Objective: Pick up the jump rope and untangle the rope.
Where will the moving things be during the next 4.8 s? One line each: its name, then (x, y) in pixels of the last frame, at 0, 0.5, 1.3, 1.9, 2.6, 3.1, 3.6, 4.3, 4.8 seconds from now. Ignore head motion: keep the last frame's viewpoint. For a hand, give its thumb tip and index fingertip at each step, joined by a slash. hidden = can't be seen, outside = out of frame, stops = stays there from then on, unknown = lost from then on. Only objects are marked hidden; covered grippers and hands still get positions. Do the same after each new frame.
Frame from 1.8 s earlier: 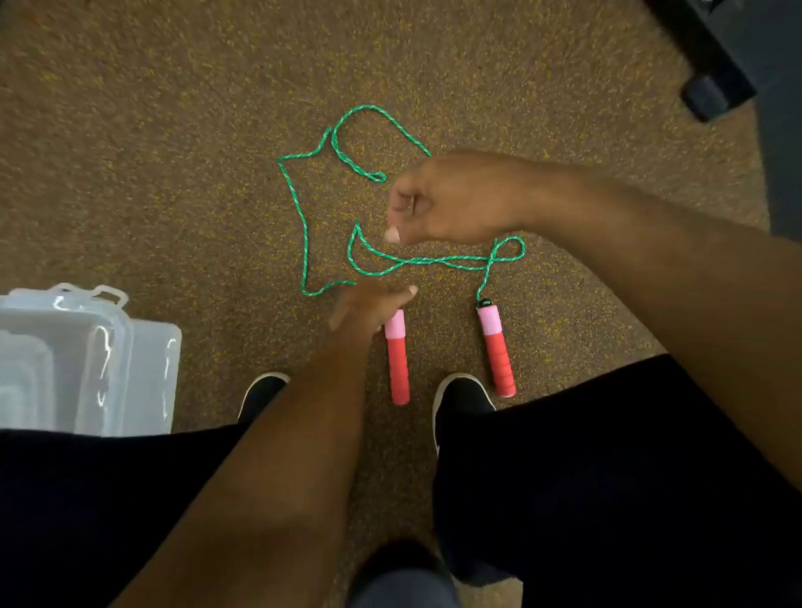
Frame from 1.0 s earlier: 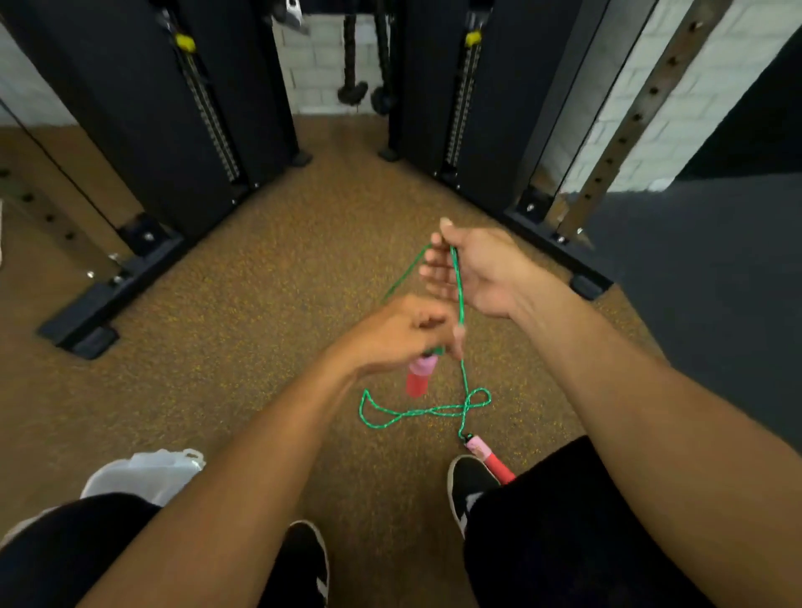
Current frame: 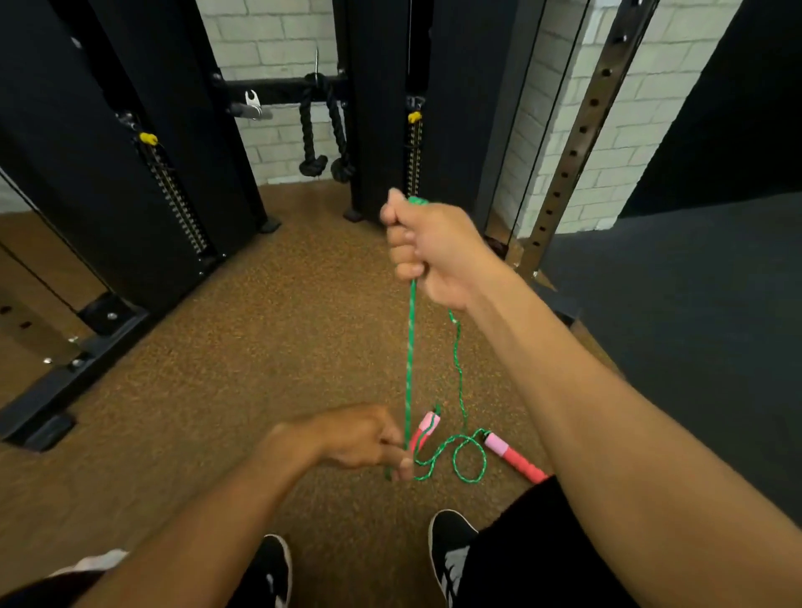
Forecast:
green jump rope with red and pink handles: (411, 389) (386, 385) (345, 394) (349, 387) (314, 408) (276, 374) (313, 389) (330, 379) (330, 383)
left hand: (407, 466)/(399, 477) (371, 310)/(403, 309) (346, 213)/(380, 223) (267, 200)/(296, 199) (348, 223)/(388, 228) (226, 162)/(250, 160) (366, 199)/(404, 223) (371, 191)/(402, 215) (276, 153)/(295, 176)
right hand: (387, 200)/(383, 223) (352, 259)/(360, 281) (336, 360)/(325, 384) (365, 411)/(371, 428) (299, 400)/(317, 388) (288, 443)/(323, 487) (327, 240)/(312, 269) (329, 241)/(328, 287) (386, 516)/(370, 459)

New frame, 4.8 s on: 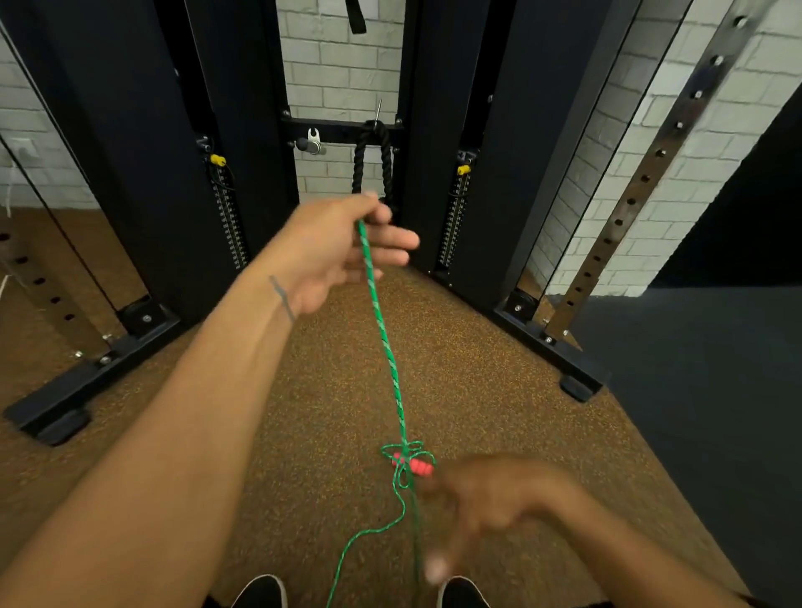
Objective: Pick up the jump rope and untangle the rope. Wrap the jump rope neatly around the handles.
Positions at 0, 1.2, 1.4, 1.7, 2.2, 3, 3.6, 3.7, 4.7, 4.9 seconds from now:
green jump rope with red and pink handles: (402, 426) (427, 374) (406, 396) (409, 373) (421, 371) (446, 414) (445, 408) (444, 403) (396, 407) (393, 402)
left hand: (375, 195)/(390, 218) (428, 319)/(388, 354) (403, 253)/(414, 273) (397, 250)/(425, 234) (392, 318)/(401, 271) (462, 406)/(496, 370) (498, 373)/(540, 367) (497, 357)/(541, 350) (436, 329)/(455, 317) (430, 318)/(456, 329)
right hand: (433, 580)/(408, 510) (591, 258)/(563, 259) (560, 303)/(543, 321) (494, 387)/(487, 402) (464, 407)/(435, 408) (537, 283)/(522, 312) (525, 286)/(517, 304) (506, 306)/(499, 322) (432, 367)/(430, 379) (453, 322)/(444, 341)

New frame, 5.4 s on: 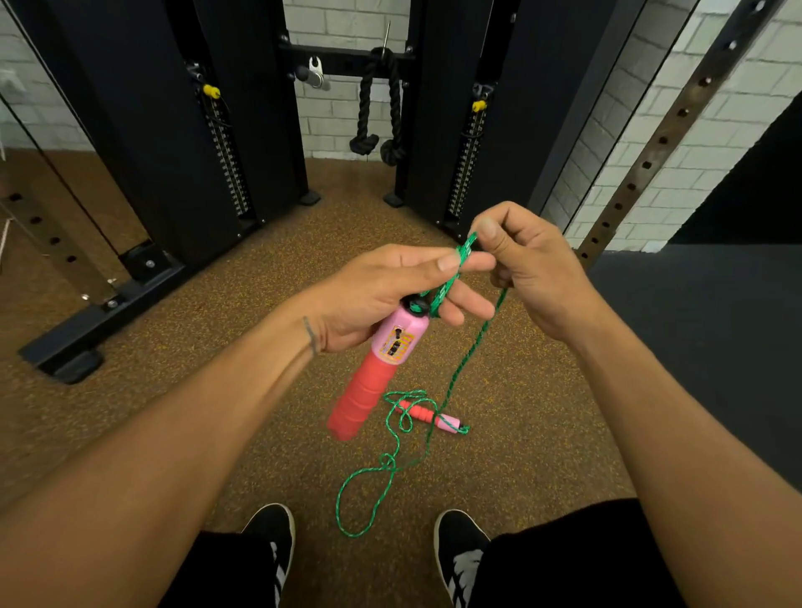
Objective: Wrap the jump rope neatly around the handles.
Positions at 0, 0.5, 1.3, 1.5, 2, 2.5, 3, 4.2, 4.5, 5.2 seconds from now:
green jump rope with red and pink handles: (401, 345) (404, 334) (401, 329) (397, 331) (409, 335) (402, 327) (409, 315) (405, 320) (409, 331) (411, 329)
left hand: (457, 265)/(490, 265) (448, 247)/(478, 234) (428, 260)/(436, 225) (427, 259)/(445, 250) (454, 299)/(480, 279) (447, 276)/(485, 263) (438, 259)/(455, 214) (416, 301)/(461, 253) (458, 300)/(475, 298) (458, 284)/(483, 263)
right hand: (475, 219)/(475, 239) (459, 247)/(445, 270) (418, 305)/(407, 317) (418, 313)/(433, 327) (473, 231)/(474, 246) (468, 240)/(463, 259) (433, 279)/(419, 285) (445, 260)/(446, 276) (447, 255)/(456, 259) (461, 247)/(451, 264)

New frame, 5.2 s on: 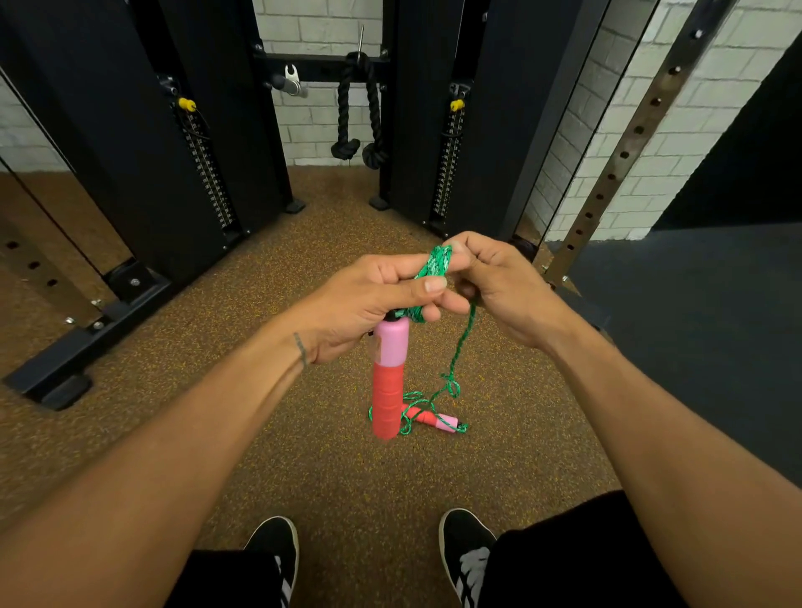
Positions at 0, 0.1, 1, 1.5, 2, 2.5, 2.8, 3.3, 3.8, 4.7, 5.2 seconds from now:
green jump rope with red and pink handles: (399, 332) (398, 328) (391, 328) (399, 336) (400, 330) (371, 297) (392, 339) (410, 358) (399, 330) (372, 304) (394, 331)
left hand: (442, 284)/(466, 261) (436, 274)/(458, 253) (413, 270)/(440, 273) (437, 304)/(457, 279) (434, 289)/(461, 255) (386, 244)/(389, 210) (426, 300)/(401, 314) (450, 348)/(470, 341) (432, 303)/(454, 261) (390, 253)/(397, 228) (416, 280)/(442, 283)
right hand: (444, 247)/(434, 264) (436, 253)/(421, 265) (432, 256)/(428, 267) (448, 241)/(447, 253) (441, 256)/(426, 273) (384, 344)/(380, 365) (389, 351)/(402, 369) (443, 282)/(448, 290) (456, 253)/(445, 285) (380, 327)/(382, 351) (418, 265)/(424, 288)

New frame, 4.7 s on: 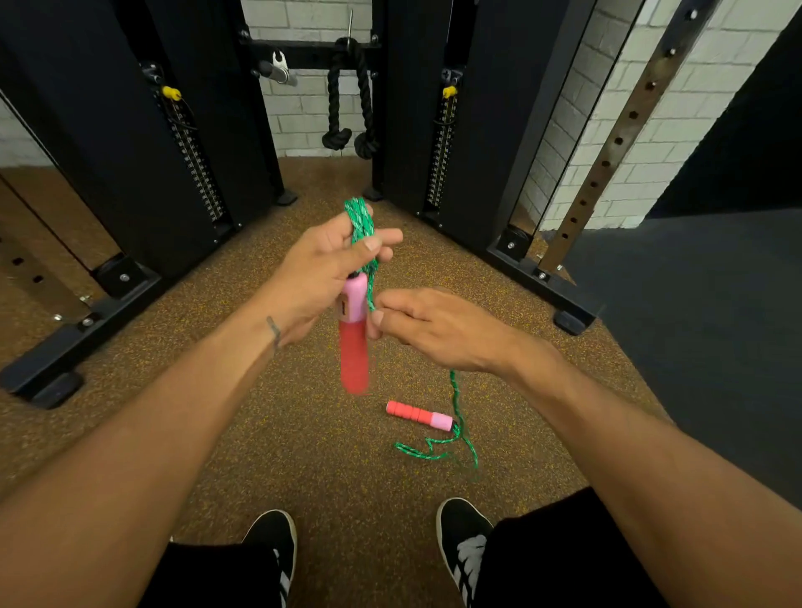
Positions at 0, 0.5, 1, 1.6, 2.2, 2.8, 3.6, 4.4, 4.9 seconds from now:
green jump rope with red and pink handles: (363, 295) (386, 321) (391, 330) (391, 319) (377, 308) (381, 324) (384, 326) (376, 301) (374, 299)
left hand: (380, 242)/(388, 216) (408, 269)/(435, 272) (420, 284)/(454, 279) (417, 260)/(445, 250) (394, 239)/(414, 225) (404, 265)/(433, 274) (421, 259)/(452, 272) (384, 206)/(430, 220) (399, 270)/(415, 233)
right hand: (371, 318)/(375, 342) (409, 253)/(416, 277) (434, 241)/(433, 256) (425, 268)/(418, 289) (386, 315)/(398, 338) (414, 260)/(415, 274) (431, 223)/(428, 255) (400, 287)/(392, 302) (392, 313)/(400, 335)

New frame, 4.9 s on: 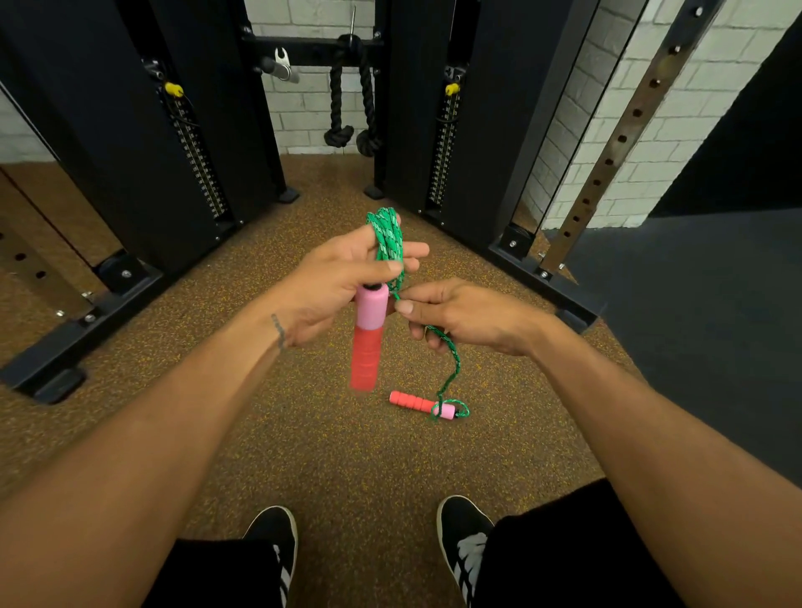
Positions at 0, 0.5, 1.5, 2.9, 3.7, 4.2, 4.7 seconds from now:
green jump rope with red and pink handles: (376, 296) (370, 307) (384, 334) (373, 317) (381, 329) (385, 320) (378, 302)
left hand: (401, 267)/(418, 230) (394, 235)/(413, 245) (424, 302)/(434, 313) (410, 257)/(407, 280) (427, 281)/(451, 285) (429, 273)/(450, 269) (396, 228)/(416, 215)
right hand: (394, 309)/(402, 332) (393, 326)/(379, 339) (437, 247)/(430, 261) (402, 306)/(409, 320) (431, 228)/(429, 253) (432, 250)/(419, 257) (391, 307)/(383, 320)

